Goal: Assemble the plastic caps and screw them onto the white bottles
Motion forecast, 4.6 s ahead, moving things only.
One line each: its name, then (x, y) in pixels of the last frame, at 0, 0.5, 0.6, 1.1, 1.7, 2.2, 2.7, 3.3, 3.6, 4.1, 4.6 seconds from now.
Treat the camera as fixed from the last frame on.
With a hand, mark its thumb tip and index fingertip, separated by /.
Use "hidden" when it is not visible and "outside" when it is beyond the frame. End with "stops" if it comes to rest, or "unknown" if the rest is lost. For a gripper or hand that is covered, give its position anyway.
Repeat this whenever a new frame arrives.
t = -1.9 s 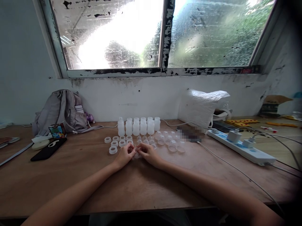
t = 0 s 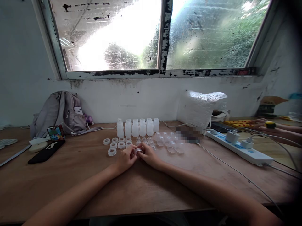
white screw ring: (138, 152) (139, 152) (140, 152) (140, 151) (136, 151) (133, 151) (141, 149) (148, 149) (149, 147) (149, 147) (152, 144)
clear silicone nipple: (138, 154) (139, 154) (139, 154) (140, 154) (136, 156) (137, 153) (145, 148) (152, 148) (153, 147) (153, 146) (155, 145)
white plastic bottle: (128, 129) (128, 129) (128, 129) (128, 129) (128, 129) (128, 129) (128, 129) (131, 129) (134, 138) (141, 150) (141, 146)
left hand: (136, 155)/(138, 151) (137, 157)/(140, 151) (137, 158)/(140, 151) (138, 157)/(140, 150) (135, 152)/(135, 148) (129, 149)/(135, 147) (135, 148)/(136, 147) (132, 123)/(130, 124) (133, 129)/(133, 129) (143, 153)/(142, 142) (143, 153)/(141, 143)
right hand: (140, 153)/(138, 151) (141, 153)/(139, 151) (141, 153)/(139, 151) (141, 152)/(139, 149) (138, 152)/(135, 150) (138, 149)/(138, 150) (148, 146)/(148, 148) (154, 145)/(153, 147) (156, 144)/(155, 144) (156, 144)/(155, 144) (158, 142)/(157, 141)

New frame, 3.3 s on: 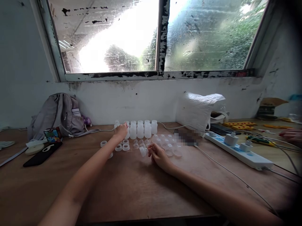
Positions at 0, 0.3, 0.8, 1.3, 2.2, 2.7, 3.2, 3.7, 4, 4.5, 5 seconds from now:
white screw ring: (143, 152) (145, 150) (144, 150) (147, 147) (145, 149) (145, 149) (146, 150) (146, 151) (145, 150) (144, 149) (145, 152)
white plastic bottle: (126, 131) (128, 141) (135, 154) (136, 150) (133, 151) (133, 152) stops
left hand: (128, 126)/(127, 127) (128, 132)/(128, 131) (138, 156)/(136, 145) (137, 156)/(136, 146) (133, 155)/(134, 148) (133, 154)/(133, 149) (133, 153)/(134, 151) stops
right hand: (149, 148)/(149, 150) (152, 147)/(151, 147) (152, 147)/(150, 147) (153, 145)/(152, 144) (153, 146)/(152, 145) (152, 145)/(153, 149) (153, 145)/(153, 153) (151, 145)/(151, 153) (150, 146)/(151, 150) (151, 148)/(150, 148) (151, 146)/(155, 156)

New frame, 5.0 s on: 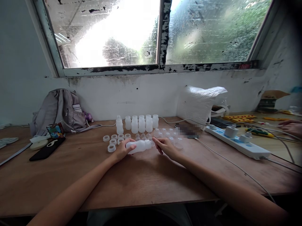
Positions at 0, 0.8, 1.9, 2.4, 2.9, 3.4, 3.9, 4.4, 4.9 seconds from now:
white screw ring: (148, 144) (147, 143) (149, 144) (152, 149) (142, 135) (146, 146) (144, 143) (142, 140) (144, 143)
clear silicone nipple: (153, 144) (152, 143) (153, 142) (158, 148) (145, 132) (151, 145) (149, 143) (147, 139) (149, 142)
white plastic bottle: (137, 146) (136, 146) (140, 148) (142, 156) (136, 142) (137, 149) (135, 147) stops
clear dome cap: hidden hidden hidden hidden (168, 142) (168, 142) (156, 135) (152, 136) (150, 142)
left hand: (136, 145)/(136, 144) (136, 143)/(137, 143) (142, 155)/(141, 147) (144, 161)/(147, 157) (138, 148)/(136, 140) (138, 154)/(138, 143) (137, 153)/(135, 142) (136, 149)/(134, 139) (137, 150)/(136, 140)
right hand: (154, 138)/(158, 149) (153, 140)/(154, 144) (151, 145)/(151, 143) (150, 148)/(154, 147) (139, 131)/(141, 135) (165, 137)/(172, 138) (158, 133)/(158, 131) (157, 138)/(155, 132) (155, 139)/(153, 140)

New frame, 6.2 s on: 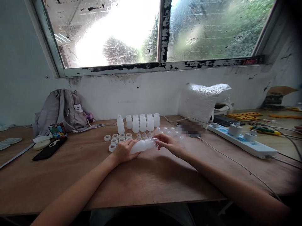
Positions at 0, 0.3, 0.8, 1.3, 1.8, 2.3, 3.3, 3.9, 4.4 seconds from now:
white screw ring: (148, 144) (148, 145) (147, 150) (147, 150) (129, 119) (124, 119) (127, 118) stops
clear silicone nipple: (153, 143) (153, 144) (153, 150) (152, 149) (130, 115) (123, 115) (126, 115) stops
white plastic bottle: (139, 147) (138, 148) (137, 152) (136, 152) (125, 127) (123, 126) (127, 125) stops
clear dome cap: (153, 143) (153, 144) (153, 150) (152, 149) (130, 115) (123, 115) (126, 116) stops
white screw ring: (129, 140) (129, 140) (129, 140) (129, 140) (129, 140) (129, 140) (130, 142) (130, 142) (137, 149)
left hand: (139, 152)/(139, 142) (140, 153)/(139, 143) (137, 158)/(138, 147) (136, 160)/(138, 148) (126, 130)/(123, 125) (123, 136)/(121, 131) (130, 147)/(131, 143) (132, 144)/(131, 142) (139, 153)/(140, 145)
right hand: (157, 141)/(153, 139) (156, 142)/(152, 140) (153, 150)/(151, 147) (152, 153)/(150, 148) (129, 113)/(128, 110) (121, 114)/(121, 111) (131, 119)/(130, 118) (144, 141)/(143, 141) (146, 142)/(141, 141)

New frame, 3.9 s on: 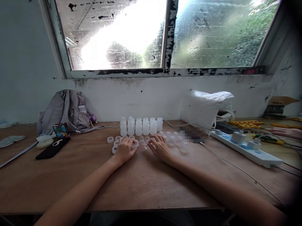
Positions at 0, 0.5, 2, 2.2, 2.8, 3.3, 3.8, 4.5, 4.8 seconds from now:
white screw ring: (135, 144) (142, 151) (143, 149) (143, 149) (144, 149) (144, 147) (144, 149) stops
clear silicone nipple: (144, 144) (147, 146) (144, 150) (144, 151) (144, 150) (144, 150) (144, 153) stops
left hand: (138, 146)/(136, 144) (145, 155)/(145, 148) (142, 152)/(144, 146) (143, 152)/(144, 146) (143, 151)/(144, 146) (143, 149)/(145, 144) (143, 146)/(145, 148) stops
right hand: (149, 144)/(148, 144) (151, 146)/(146, 144) (147, 151)/(143, 145) (146, 148)/(143, 144) (147, 151)/(144, 145) (146, 149)/(145, 145) (146, 146)/(146, 148) (145, 148)/(145, 148) (145, 149)/(145, 148)

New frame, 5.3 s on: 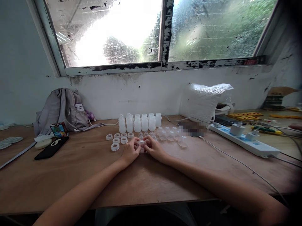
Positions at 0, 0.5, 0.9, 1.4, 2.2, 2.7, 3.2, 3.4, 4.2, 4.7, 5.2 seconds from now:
white screw ring: (142, 144) (142, 144) (143, 145) (143, 144) (138, 144) (135, 144) (133, 138) (130, 136) (132, 132) (132, 134) (135, 134)
clear silicone nipple: (142, 148) (142, 148) (143, 148) (143, 147) (142, 144) (140, 144) (131, 136) (128, 133) (131, 129) (132, 130) (135, 129)
white plastic bottle: (137, 124) (137, 124) (137, 124) (137, 124) (137, 124) (137, 124) (137, 123) (136, 123) (133, 144) (133, 144) (136, 146)
left hand: (141, 145)/(141, 142) (141, 147)/(141, 144) (142, 146)/(142, 145) (141, 146)/(142, 142) (137, 140)/(140, 140) (140, 146)/(141, 144) (134, 135)/(133, 135) (130, 133)/(130, 133) (132, 131)/(133, 128) (133, 132)/(131, 129) (142, 145)/(138, 135)
right hand: (144, 145)/(143, 143) (145, 147)/(144, 144) (145, 146)/(145, 145) (146, 146)/(143, 143) (143, 142)/(141, 142) (142, 143)/(143, 145) (138, 120)/(137, 116) (138, 118)/(137, 118) (136, 138)/(136, 130) (133, 129)/(133, 129) (134, 131)/(136, 131)

